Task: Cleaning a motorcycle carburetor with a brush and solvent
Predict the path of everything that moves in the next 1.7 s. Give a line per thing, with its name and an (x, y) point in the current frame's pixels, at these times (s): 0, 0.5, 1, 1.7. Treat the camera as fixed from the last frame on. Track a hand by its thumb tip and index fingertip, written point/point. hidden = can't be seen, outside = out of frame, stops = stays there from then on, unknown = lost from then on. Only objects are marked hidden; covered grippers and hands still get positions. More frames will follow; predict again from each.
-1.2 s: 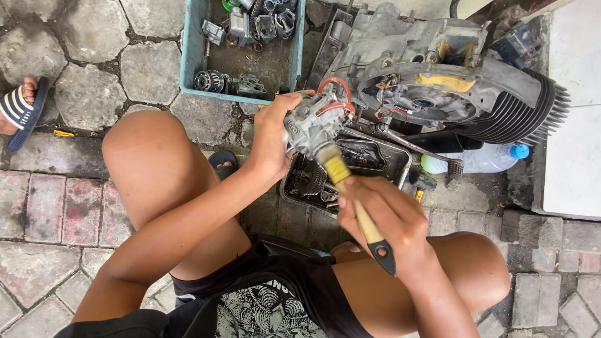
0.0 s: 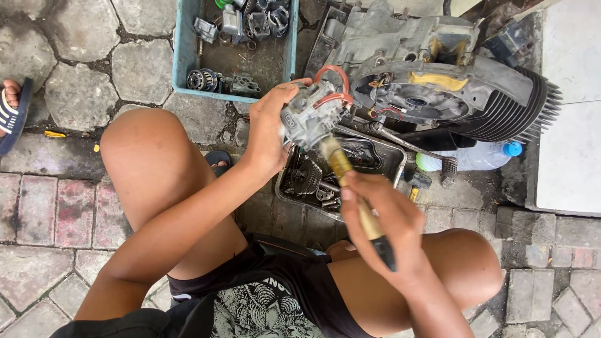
wooden paintbrush with black tip: (358, 203) (355, 204) (341, 199) (362, 196)
left hand: (295, 92)/(309, 84) (290, 92)/(297, 101) (288, 94)/(307, 107) (305, 89)/(314, 99)
right hand: (353, 192)/(354, 184) (342, 198)/(343, 192) (332, 189)/(328, 185) (344, 189)/(352, 176)

